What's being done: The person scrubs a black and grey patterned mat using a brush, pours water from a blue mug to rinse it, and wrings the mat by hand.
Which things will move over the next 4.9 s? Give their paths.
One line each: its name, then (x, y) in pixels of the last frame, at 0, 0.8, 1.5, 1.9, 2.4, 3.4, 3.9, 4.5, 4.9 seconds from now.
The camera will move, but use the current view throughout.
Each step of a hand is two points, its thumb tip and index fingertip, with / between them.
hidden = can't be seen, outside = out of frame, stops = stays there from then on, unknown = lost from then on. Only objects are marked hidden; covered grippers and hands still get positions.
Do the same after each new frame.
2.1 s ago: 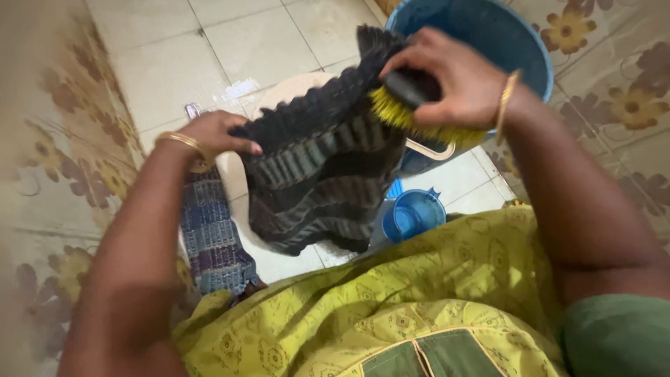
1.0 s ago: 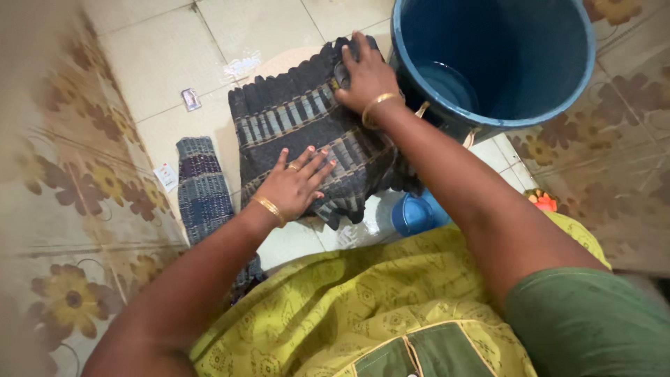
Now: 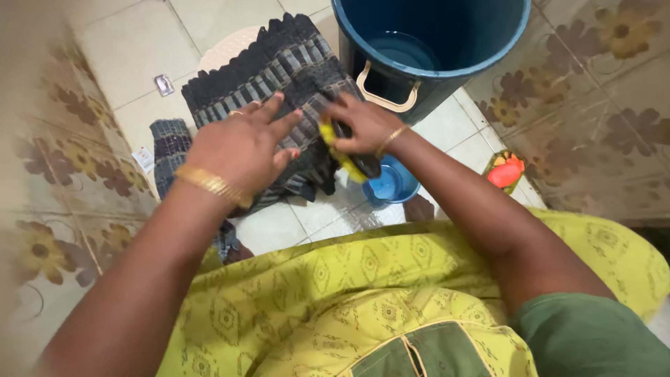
black and grey patterned mat: (274, 105) (274, 105) (274, 105) (268, 141) (255, 135) (266, 150) (278, 138) (277, 136) (273, 130)
black scrub brush with yellow bristles: (350, 150) (329, 218) (357, 215) stops
left hand: (294, 155)/(294, 118) (259, 187)/(250, 153) (244, 165)/(233, 135) (256, 166)/(242, 130) (260, 159)/(242, 126) (263, 177)/(248, 138) (254, 158)/(248, 167) (269, 187)/(273, 140) (263, 182)/(282, 139)
right hand: (337, 146)/(322, 115) (332, 228)/(318, 214) (324, 109)/(319, 100) (319, 95)/(333, 71) (270, 86)/(262, 55) (283, 127)/(276, 96) (288, 25)/(273, 26) (309, 98)/(323, 72) (359, 136)/(354, 134)

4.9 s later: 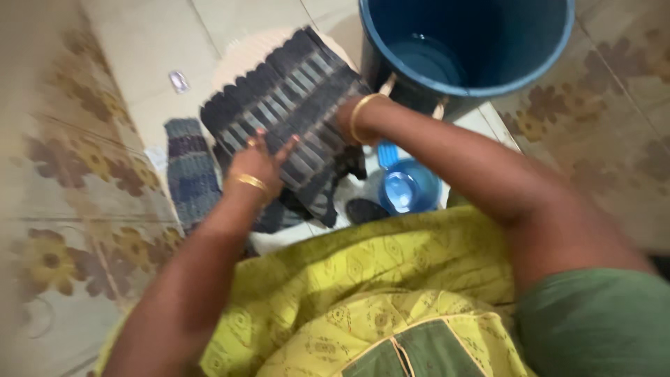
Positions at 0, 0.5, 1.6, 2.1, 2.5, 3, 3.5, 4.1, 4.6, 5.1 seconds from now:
black and grey patterned mat: (288, 126) (282, 145) stops
blue plastic mug: (408, 188) (408, 188) (381, 185) (370, 89) outside (424, 64) (409, 60) (434, 9) (372, 138) (350, 143)
left hand: (275, 177)/(296, 135) (256, 179)/(288, 144) (335, 144)/(343, 116) (321, 134)/(309, 133) (346, 150)/(346, 116) (343, 129)/(337, 110) (347, 131)/(342, 113) (340, 112)/(334, 80) (311, 128)/(311, 89) (323, 137)/(307, 106)
right hand: (373, 137)/(368, 135) (447, 200)/(428, 190) (356, 162)/(341, 149) outside/(348, 18) outside (411, 74)/(415, 75) (415, 56)/(412, 53) outside (368, 145)/(344, 143) (351, 155)/(330, 155)

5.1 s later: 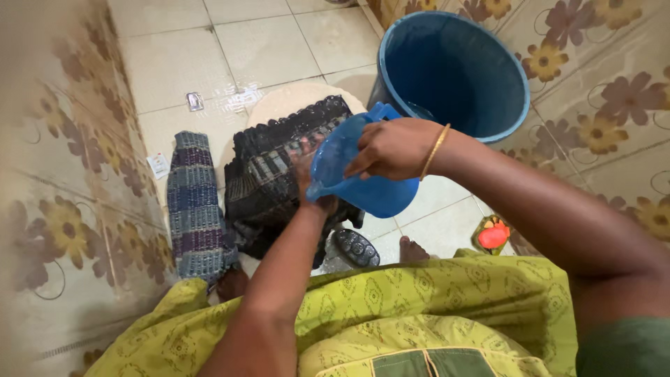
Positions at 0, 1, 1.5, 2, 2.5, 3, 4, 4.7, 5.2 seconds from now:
black and grey patterned mat: (285, 173) (308, 183) (307, 176) (306, 143) (296, 147) (290, 143) (322, 143) stops
blue plastic mug: (366, 168) (445, 168) (449, 170) (455, 175) (444, 174) (451, 175) (451, 174) (429, 198) (438, 177)
left hand: (330, 165)/(320, 137) (308, 148)/(289, 132) (311, 123)/(307, 125) (292, 34)/(262, 18) (362, 157)/(347, 140) (351, 159)/(339, 144) (387, 100)/(388, 94) (366, 188)/(375, 153) (366, 189)/(368, 156)
right hand: (367, 178)/(348, 176) (460, 176)/(449, 160) (464, 180)/(452, 166) (466, 186)/(454, 173) (458, 185)/(440, 172) (458, 187)/(444, 176) (460, 192)/(449, 180) (421, 181)/(403, 169) (428, 172)/(413, 159)

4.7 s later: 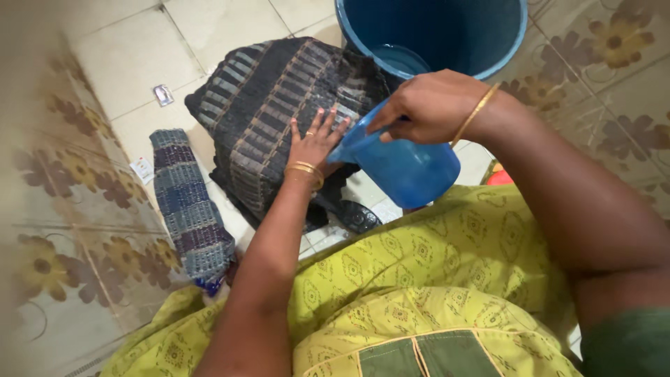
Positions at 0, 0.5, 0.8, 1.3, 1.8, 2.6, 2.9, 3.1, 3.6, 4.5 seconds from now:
blue plastic mug: (403, 159) (406, 136) (368, 172) (413, 148) (393, 152) (375, 132) (378, 112) (399, 157) (362, 177) (376, 176)
left hand: (348, 156)/(350, 117) (349, 158)/(344, 122) (328, 152)/(349, 127) (261, 130)/(238, 110) (335, 165)/(352, 124) (305, 138)/(284, 109) (305, 138)/(284, 110) (305, 137)/(283, 109) (307, 137)/(286, 109) (309, 143)/(290, 113)
right hand: (390, 142)/(370, 132) (398, 130)/(382, 118) (351, 168)/(338, 164) (411, 153)/(392, 144) (394, 172)/(376, 167) (368, 92)/(360, 79) (392, 104)/(387, 88) (405, 151)/(392, 135) (346, 150)/(334, 134) (335, 157)/(321, 148)

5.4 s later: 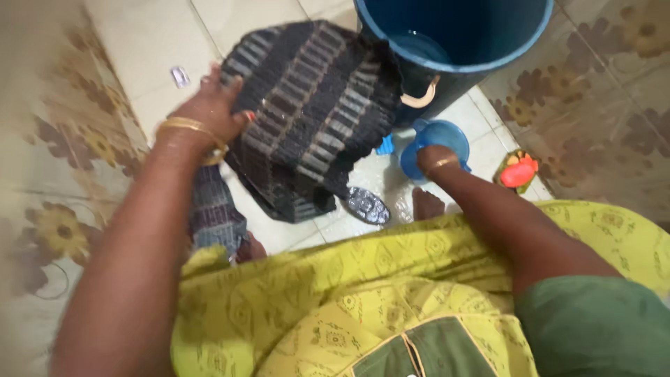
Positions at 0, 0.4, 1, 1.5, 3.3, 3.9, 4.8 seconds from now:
black and grey patterned mat: (309, 113) (309, 113) (284, 131) (279, 110) (223, 61) (240, 64) (303, 115)
blue plastic mug: (435, 151) (420, 158) stops
left hand: (258, 119)/(242, 76) (260, 136)/(245, 100) (216, 141)/(212, 121) (226, 125)/(210, 130) (25, 47)/(10, 53) (32, 51)/(26, 52) (275, 76)/(259, 78)
right hand: (423, 162)/(424, 163) (331, 202)/(345, 171) (351, 157)/(341, 135) (370, 85)/(359, 61) outside outside (339, 102)/(336, 41)

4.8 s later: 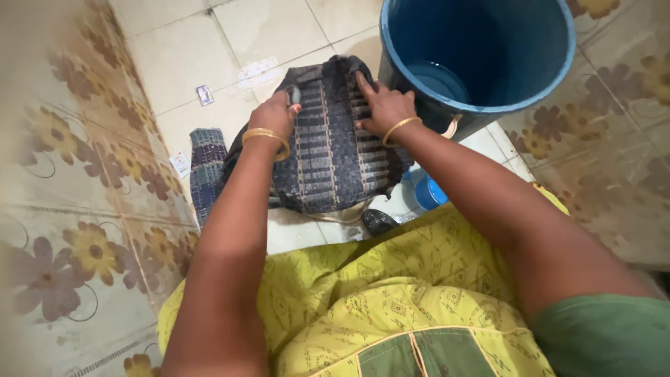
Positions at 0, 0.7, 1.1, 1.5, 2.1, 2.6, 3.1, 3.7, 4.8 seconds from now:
black and grey patterned mat: (325, 141) (304, 142) (303, 140) (284, 119) stops
blue plastic mug: (427, 192) (427, 192) (427, 192) (427, 192) (480, 163) (502, 178) (502, 178) (502, 178) (462, 174)
blue ridged soap bar: (406, 175) (406, 175) (406, 175) (406, 175) (406, 175) (402, 133) (426, 149) (444, 183) (444, 183)
left hand: (299, 103)/(284, 104) (245, 106)/(227, 86) (274, 116)/(278, 97) (358, 158)/(348, 132) (349, 158)/(343, 134) (352, 160)/(343, 136) (351, 159)/(342, 136) (348, 154)/(341, 130) (343, 156)/(336, 131)
right hand: (359, 128)/(359, 71) (375, 95)/(373, 60) (379, 124)/(367, 119) (477, 165)/(477, 163) (429, 178)/(430, 168) (395, 159)/(387, 150) (403, 175)/(409, 164) (392, 202)/(395, 198) (485, 172)/(498, 164)

